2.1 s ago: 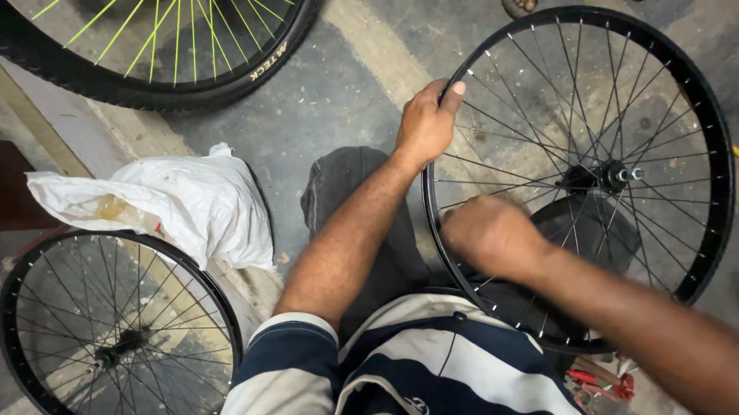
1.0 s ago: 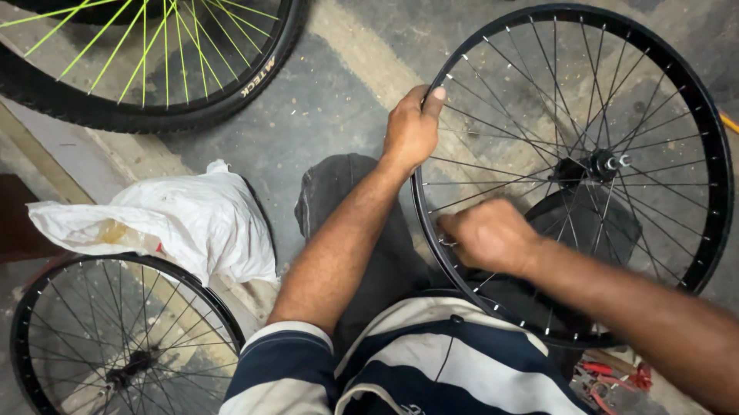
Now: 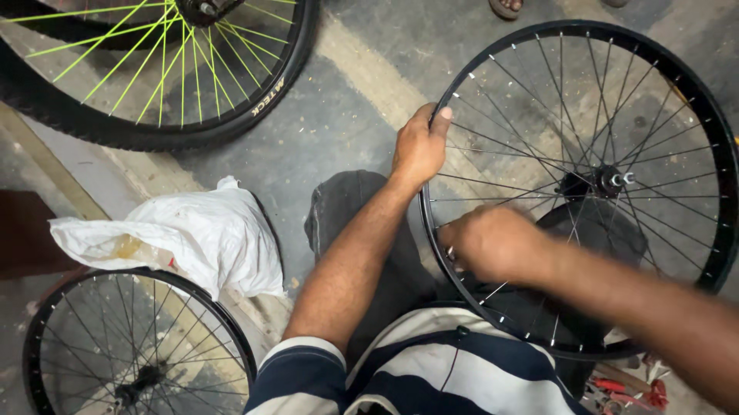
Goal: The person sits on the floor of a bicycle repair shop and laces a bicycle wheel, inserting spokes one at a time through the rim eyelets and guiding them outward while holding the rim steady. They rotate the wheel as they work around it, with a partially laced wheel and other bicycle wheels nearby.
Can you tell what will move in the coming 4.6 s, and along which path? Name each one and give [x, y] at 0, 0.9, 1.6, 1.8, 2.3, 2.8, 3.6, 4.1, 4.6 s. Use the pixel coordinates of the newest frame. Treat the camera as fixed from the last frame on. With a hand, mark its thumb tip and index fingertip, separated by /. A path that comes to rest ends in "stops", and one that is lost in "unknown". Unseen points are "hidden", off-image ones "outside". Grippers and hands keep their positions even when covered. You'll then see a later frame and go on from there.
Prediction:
small round metal spoke wrench: [450, 251] [455, 249] [456, 251] [453, 252] [448, 256] [450, 252] [479, 272] [448, 243] hidden
right hand: [460, 266]/[451, 249] [462, 267]/[464, 249] [460, 266]/[446, 244] [463, 269]/[451, 248] [461, 258]/[458, 242] [464, 269]/[456, 245] [478, 285]/[480, 269] [457, 252]/[454, 242] [458, 252]/[455, 236]

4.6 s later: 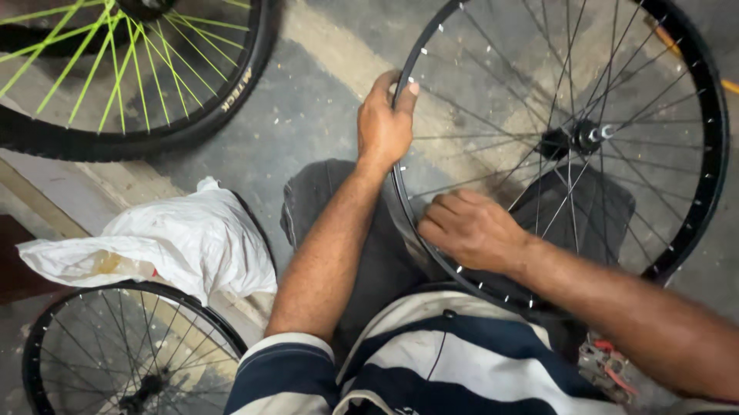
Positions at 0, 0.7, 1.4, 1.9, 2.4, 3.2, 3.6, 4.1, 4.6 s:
black spoked bicycle wheel without tire: [566, 143] [559, 148] [567, 128] [576, 80] [562, 133] [551, 155] [550, 151] [543, 167] [541, 147]
small round metal spoke wrench: hidden hidden hidden hidden hidden [413, 229] [422, 224] [429, 222] [437, 219]
left hand: [415, 87]/[399, 75] [414, 87]/[400, 76] [412, 57]/[397, 43] [445, 8]/outside [414, 59]/[398, 50] [400, 94]/[387, 83] [403, 92]/[388, 80] [414, 84]/[402, 85] [396, 93]/[382, 80]
right hand: [439, 233]/[435, 217] [431, 234]/[430, 219] [415, 212]/[414, 186] unknown

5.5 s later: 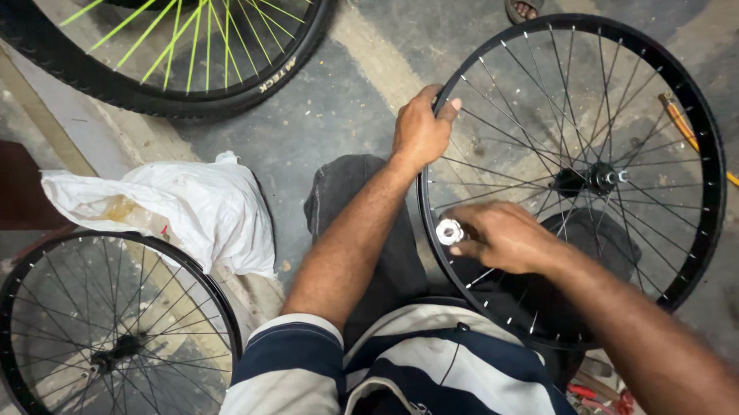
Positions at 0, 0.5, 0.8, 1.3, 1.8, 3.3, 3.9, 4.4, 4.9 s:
right hand: [445, 256]/[443, 223] [449, 246]/[457, 223] [448, 258]/[442, 228] [450, 252]/[456, 230] [448, 251]/[448, 227] [447, 252]/[447, 230] [445, 251]/[433, 230] [453, 251]/[449, 234] [448, 253]/[447, 240]

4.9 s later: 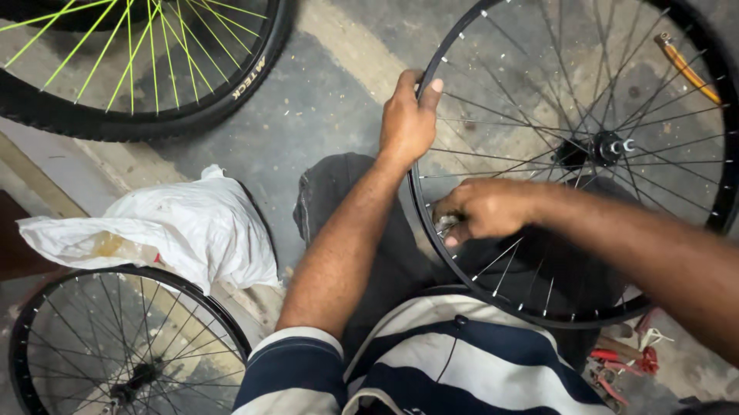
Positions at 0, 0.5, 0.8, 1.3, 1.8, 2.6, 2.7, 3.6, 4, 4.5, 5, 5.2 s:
black spoked bicycle wheel without tire: [583, 153] [575, 157] [578, 142] [577, 140] [577, 142] stops
small round metal spoke wrench: [447, 225] [465, 220] [479, 217] [445, 209] [445, 210] [440, 214] stops
right hand: [453, 247]/[451, 232] [465, 274]/[461, 255] [481, 233]/[480, 218] [460, 218]/[450, 205] [449, 222]/[449, 205] [449, 227]/[447, 211] [446, 230]/[452, 212] [441, 225]/[437, 213] [444, 233]/[435, 215] [447, 214]/[450, 200] [445, 227]/[445, 208] [441, 227]/[438, 213]

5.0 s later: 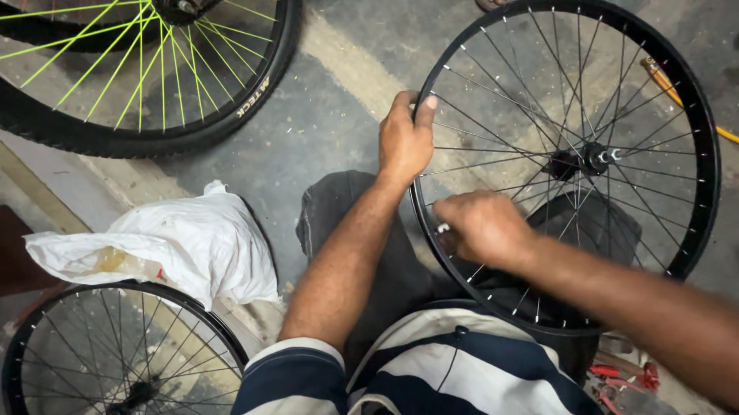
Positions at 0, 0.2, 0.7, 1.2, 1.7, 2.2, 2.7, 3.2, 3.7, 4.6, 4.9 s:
left hand: [432, 99]/[420, 96] [432, 100]/[420, 97] [430, 101]/[418, 99] [432, 102]/[420, 101] [431, 101]/[419, 97] [432, 105]/[421, 103] [432, 103]/[420, 100] [433, 104]/[421, 103] [438, 100]/[424, 102] [436, 93]/[426, 93] [426, 85]/[424, 96]

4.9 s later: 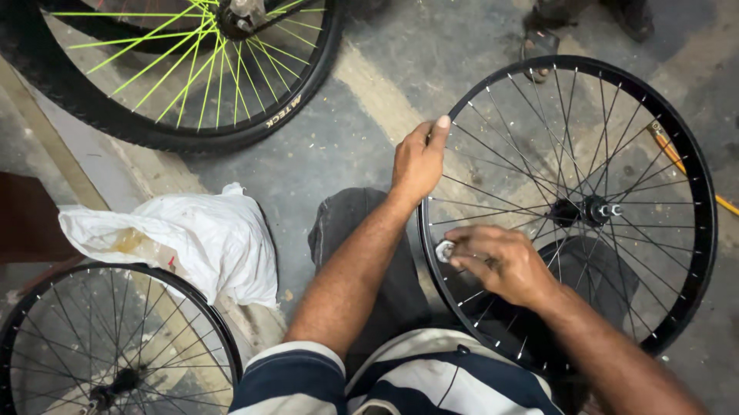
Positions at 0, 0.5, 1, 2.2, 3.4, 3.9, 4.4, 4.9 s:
left hand: [444, 119]/[441, 129] [453, 125]/[441, 127] [455, 129]/[440, 129] [461, 138]/[439, 128] [456, 141]/[436, 128] stops
right hand: [449, 263]/[447, 246] [448, 264]/[453, 242] [448, 268]/[449, 248] [441, 274]/[436, 256] [446, 275]/[440, 244] [445, 272]/[449, 254] [444, 275]/[433, 256] [440, 273]/[437, 262]

